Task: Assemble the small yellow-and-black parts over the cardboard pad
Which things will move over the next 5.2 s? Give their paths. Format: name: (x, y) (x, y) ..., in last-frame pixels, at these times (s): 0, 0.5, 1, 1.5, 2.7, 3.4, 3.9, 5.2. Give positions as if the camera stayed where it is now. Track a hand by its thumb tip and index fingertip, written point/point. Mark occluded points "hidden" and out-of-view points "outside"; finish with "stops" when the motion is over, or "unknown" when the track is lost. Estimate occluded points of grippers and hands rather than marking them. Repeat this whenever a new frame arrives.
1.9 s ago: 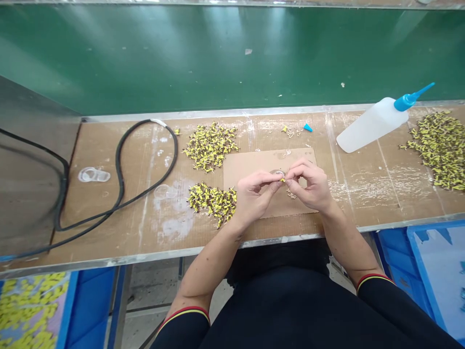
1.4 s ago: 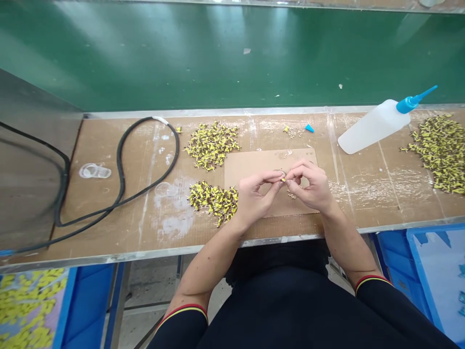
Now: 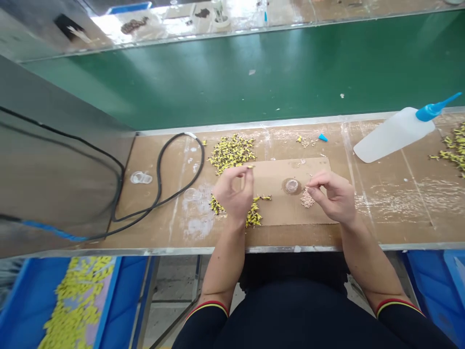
small yellow-and-black part: (250, 168) (220, 161) hidden hidden hidden hidden hidden hidden
small yellow-and-black part: hidden hidden hidden hidden (265, 173) (278, 155) (293, 181) hidden
left hand: (248, 171)/(247, 170) (222, 166)/(223, 159) (252, 196)/(253, 191) (254, 193)/(261, 194) (266, 177)/(267, 171) (275, 161)/(280, 157) (289, 182)/(295, 184) (295, 185)/(297, 187)
right hand: (306, 188)/(305, 190) (302, 190)/(299, 194) (316, 182)/(318, 187) (314, 187)/(308, 188) (316, 185)/(315, 189) (310, 182)/(308, 188) (299, 183)/(303, 176) (297, 184)/(297, 188)

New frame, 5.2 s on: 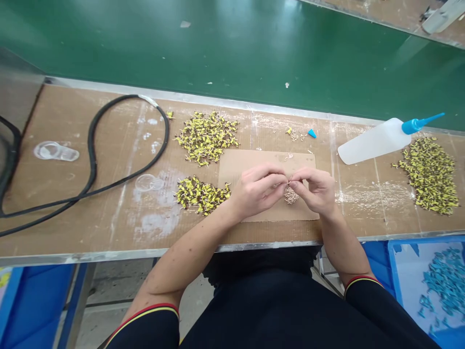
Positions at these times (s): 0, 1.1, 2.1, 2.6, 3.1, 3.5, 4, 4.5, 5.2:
small yellow-and-black part: hidden hidden (259, 154) (284, 181) (289, 183) (290, 185) (289, 184) (289, 188) (291, 192)
left hand: (285, 183)/(288, 185) (259, 154)/(264, 152) (258, 157)/(268, 147) (282, 181)/(285, 185) (285, 187)/(286, 178) (284, 188)/(286, 177) (284, 188)/(294, 187) (283, 190)/(292, 190) (285, 198)/(283, 192)
right hand: (288, 183)/(287, 187) (287, 177)/(287, 182) (290, 175)/(291, 181) (298, 183)/(298, 188) (294, 186)/(295, 190) (293, 187)/(293, 191) (291, 186)/(291, 190) (287, 190)/(290, 194) (292, 195)/(291, 199)

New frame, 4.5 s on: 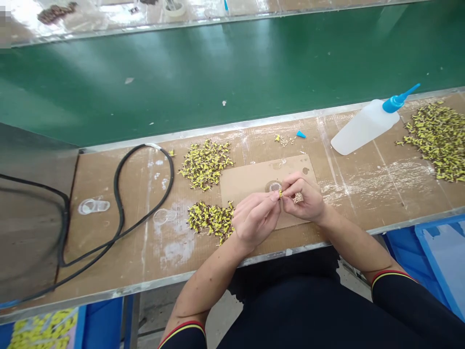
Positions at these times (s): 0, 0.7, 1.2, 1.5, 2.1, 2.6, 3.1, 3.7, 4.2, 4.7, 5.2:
small yellow-and-black part: (280, 195) (283, 198) (282, 198) (280, 196) (280, 195) (279, 199) (279, 199) (262, 187) (280, 198) (282, 199) (283, 201)
left hand: (277, 197)/(280, 197) (280, 205)/(272, 201) (281, 202)/(271, 194) (281, 200)/(269, 189) (281, 199)/(266, 193) (278, 201)/(268, 199) (277, 202)/(264, 198) (260, 187)/(243, 175) (280, 198)/(263, 184) (284, 202)/(269, 186) (285, 200)/(267, 182)
right hand: (281, 196)/(283, 201) (285, 201)/(284, 206) (285, 198)/(284, 202) (282, 197)/(284, 201) (279, 197)/(284, 201) (279, 201)/(286, 204) (279, 201)/(283, 204) (298, 184)/(292, 185) (280, 196)/(283, 201) (282, 199)/(288, 204) (282, 198)/(288, 204)

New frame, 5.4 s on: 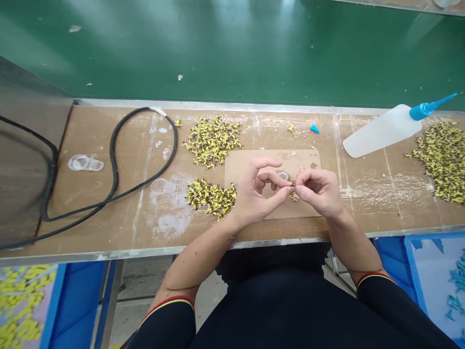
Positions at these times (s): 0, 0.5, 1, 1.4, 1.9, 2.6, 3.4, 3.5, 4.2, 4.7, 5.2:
small yellow-and-black part: (293, 187) (293, 189) (294, 191) (294, 195) (290, 188) (291, 182) (269, 167) (221, 148) hidden hidden hidden
left hand: (295, 190)/(282, 168) (293, 191)/(287, 172) (294, 192)/(286, 179) (297, 192)/(282, 174) (289, 191)/(284, 172) (287, 186)/(289, 185) (260, 168)/(261, 167) (225, 147)/(226, 146) (200, 139)/(201, 135) (247, 194)/(249, 190) (246, 186)/(248, 189)
right hand: (291, 189)/(297, 194) (291, 190)/(298, 194) (290, 192)/(299, 195) (291, 192)/(298, 196) (289, 201)/(294, 192) (291, 192)/(299, 194) (295, 187)/(299, 182) (304, 180)/(310, 176) (306, 180)/(309, 179) (300, 187)/(299, 191) (306, 178)/(305, 184)

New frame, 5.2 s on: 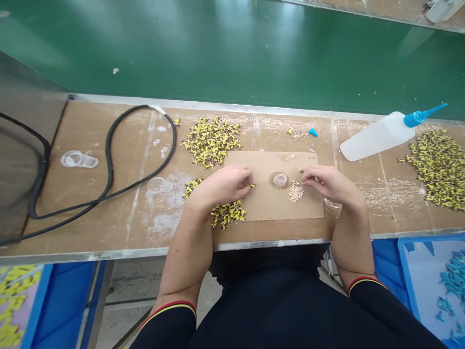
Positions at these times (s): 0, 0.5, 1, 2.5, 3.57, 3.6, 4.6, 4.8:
small yellow-and-black part: (252, 185) (258, 176) (272, 181) hidden (270, 171) (271, 172) (289, 187) (289, 188)
left hand: (244, 187)/(246, 190) (256, 180)/(257, 179) (285, 189)/(284, 183) (269, 166)/(272, 164) (268, 170)/(270, 170) (269, 171)/(271, 171) (290, 191)/(285, 193) (290, 191)/(285, 193)
right hand: (304, 180)/(303, 186) (305, 180)/(304, 178) (298, 183)/(297, 184) (288, 176)/(287, 180) (295, 177)/(294, 181) (295, 178)/(295, 181) (293, 191)/(291, 193) (292, 190)/(290, 193)

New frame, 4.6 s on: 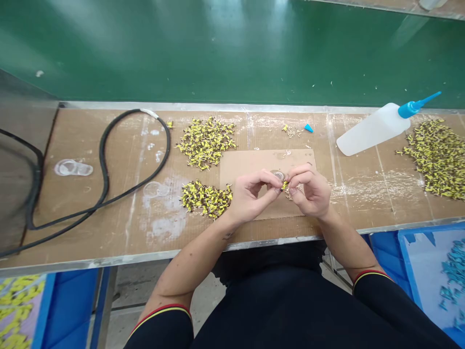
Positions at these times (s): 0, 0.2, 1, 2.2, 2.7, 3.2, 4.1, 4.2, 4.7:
small yellow-and-black part: (285, 185) (285, 186) (284, 186) (284, 184) (284, 192) (283, 195) (189, 139) hidden hidden
left hand: (285, 190)/(281, 192) (285, 190)/(282, 192) (285, 193)/(284, 196) (285, 190)/(279, 185) (286, 197)/(277, 197) (284, 198)/(275, 201) (191, 139)/(191, 139) (195, 142)/(197, 141) (190, 149)/(197, 148)
right hand: (289, 189)/(287, 191) (288, 188)/(287, 191) (287, 190)/(287, 193) (288, 188)/(292, 178) (288, 192)/(288, 178) (287, 195)/(285, 181) (286, 195)/(285, 185) (286, 195)/(283, 189) (315, 166)/(313, 167)

